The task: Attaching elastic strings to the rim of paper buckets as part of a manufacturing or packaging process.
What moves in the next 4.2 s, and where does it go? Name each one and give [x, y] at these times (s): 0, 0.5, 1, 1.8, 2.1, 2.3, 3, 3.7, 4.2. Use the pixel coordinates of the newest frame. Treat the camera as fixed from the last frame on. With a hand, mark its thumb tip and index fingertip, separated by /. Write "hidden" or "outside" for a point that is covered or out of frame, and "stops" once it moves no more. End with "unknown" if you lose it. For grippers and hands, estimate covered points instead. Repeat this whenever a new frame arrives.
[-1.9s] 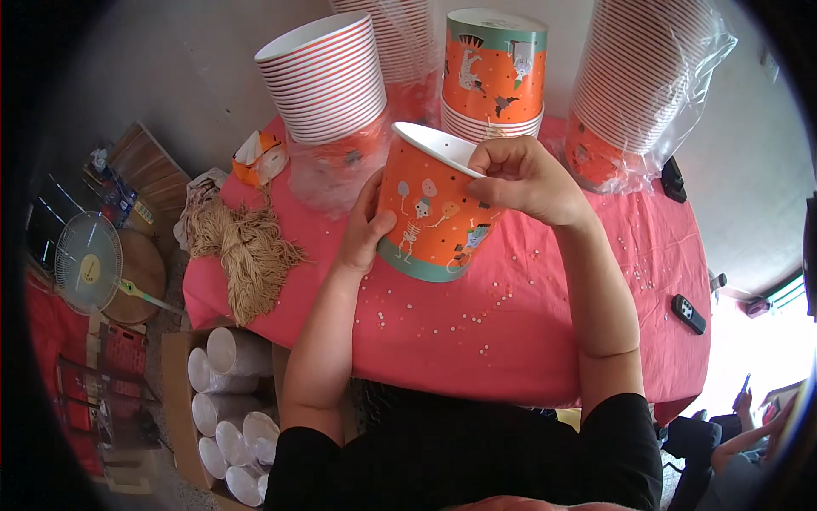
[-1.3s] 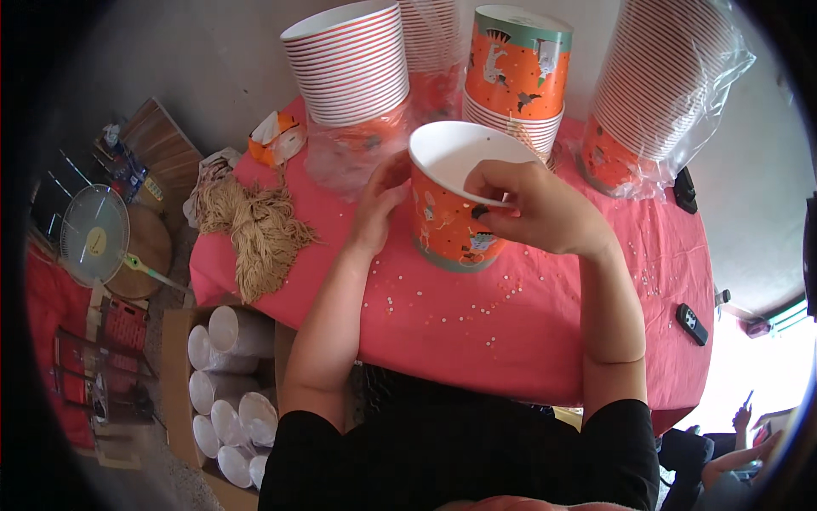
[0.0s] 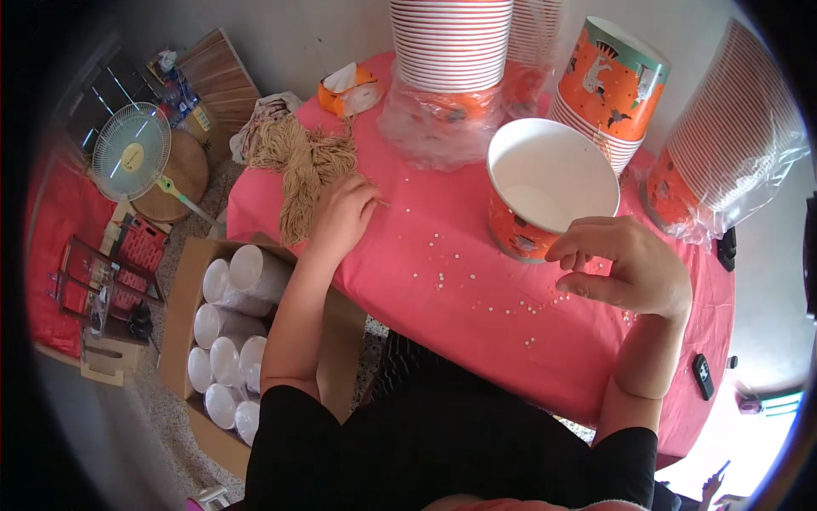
tan elastic string: hidden hidden hidden hidden hidden hidden [384, 188] [417, 229] [424, 230]
left hand: [375, 203]/[373, 198] [420, 208]/[417, 204] [402, 217]/[405, 207] [387, 233]/[388, 223] [392, 239]/[393, 228] [377, 223]/[376, 216] [404, 197]/[399, 191] [488, 232]/[485, 226] [495, 222]/[489, 216]
right hand: [565, 287]/[559, 262] [554, 289]/[547, 264] [555, 295]/[555, 267] [524, 359]/[513, 330] [523, 363]/[507, 334] [529, 349]/[517, 319] [564, 307]/[557, 279] [546, 252]/[543, 225] [545, 227]/[544, 216]

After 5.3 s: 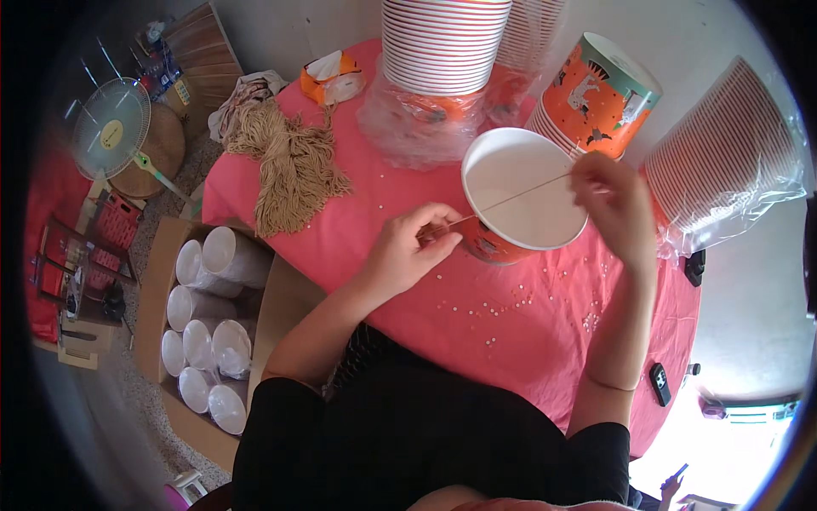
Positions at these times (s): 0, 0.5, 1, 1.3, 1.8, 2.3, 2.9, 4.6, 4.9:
tan elastic string: [492, 206] [559, 231] [563, 256] [560, 256] [534, 245] [508, 264] [529, 245] [497, 251] [487, 239]
left hand: [455, 235]/[453, 219] [419, 245]/[433, 241] [441, 239]/[458, 228] [467, 208]/[476, 200] [500, 222]/[504, 215] [478, 206]/[487, 212] [480, 215]/[485, 206] [479, 221]/[480, 215] [470, 210]/[471, 209]
right hand: [581, 183]/[578, 175] [766, 252]/[763, 249] [561, 258]/[569, 240] [549, 249]/[554, 241] [526, 205]/[527, 200] [510, 223]/[517, 210] [526, 216]/[533, 211] [492, 218]/[500, 231] [483, 238]/[493, 224]

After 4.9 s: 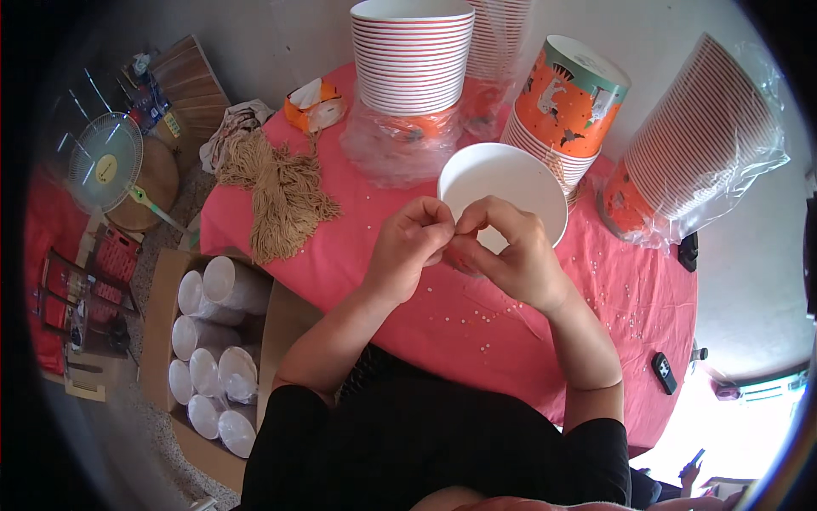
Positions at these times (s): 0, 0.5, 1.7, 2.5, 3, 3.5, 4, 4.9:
orange Halloween paper bucket: [499, 208] [499, 208] [499, 208] [499, 208] [503, 213] [495, 211] [485, 209] [480, 208]
tan elastic string: [465, 249] [466, 240] [482, 230] [526, 197] [540, 189] [536, 218] [551, 220] [484, 203]
left hand: [447, 224]/[448, 222] [444, 220]/[451, 221] [469, 230]/[467, 219] [459, 239]/[456, 230] [471, 275]/[482, 255] [423, 189]/[418, 177] [491, 244]/[506, 221] [421, 236]/[421, 229]
right hand: [461, 249]/[468, 235] [470, 237]/[472, 226] [493, 243]/[494, 225] [562, 204]/[565, 174] [563, 185]/[570, 176] [558, 237]/[562, 215] [583, 247]/[590, 227] [536, 197]/[539, 180]

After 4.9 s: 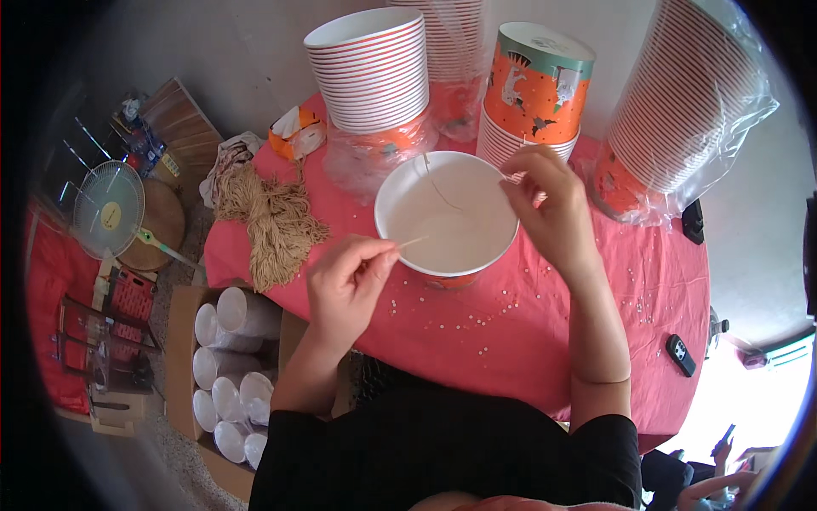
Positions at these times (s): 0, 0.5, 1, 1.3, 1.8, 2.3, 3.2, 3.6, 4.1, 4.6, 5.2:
orange Halloween paper bucket: [447, 220] [447, 220] [447, 220] [447, 220] [447, 210] [475, 202] [479, 205] [472, 208] [478, 204] [471, 209] [471, 209]
tan elastic string: [449, 208] [444, 217] [447, 218] [435, 227] [451, 217] [472, 196] [472, 201] [477, 205] [480, 204] [472, 235] [470, 226]
left hand: [392, 251]/[390, 244] [417, 261]/[414, 256] [410, 264]/[404, 264] [421, 264]/[416, 257] [435, 279]/[434, 265] [427, 282]/[437, 271] [426, 283]/[438, 271] [426, 267]/[430, 252] [447, 270]/[437, 256] [374, 223]/[377, 219] [445, 249]/[444, 237]
right hand: [504, 193]/[503, 175] [437, 273]/[427, 249] [435, 271]/[433, 262] [451, 258]/[448, 249] [487, 255]/[488, 253] [488, 276]/[496, 274] [483, 279]/[487, 279] [478, 292]/[468, 279] [459, 269]/[458, 259] [483, 240]/[477, 229] [466, 251]/[463, 238]

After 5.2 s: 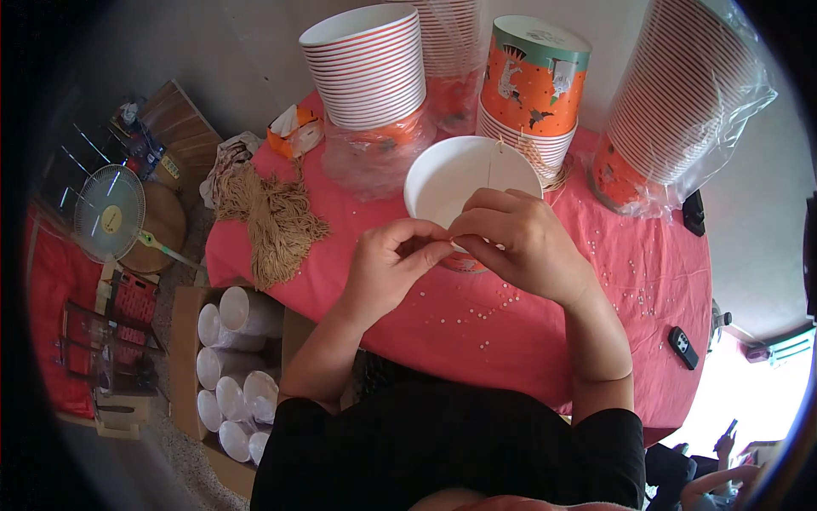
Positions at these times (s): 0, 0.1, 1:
right hand: [466, 245]/[463, 232] [461, 244]/[457, 230] [480, 224]/[483, 217]

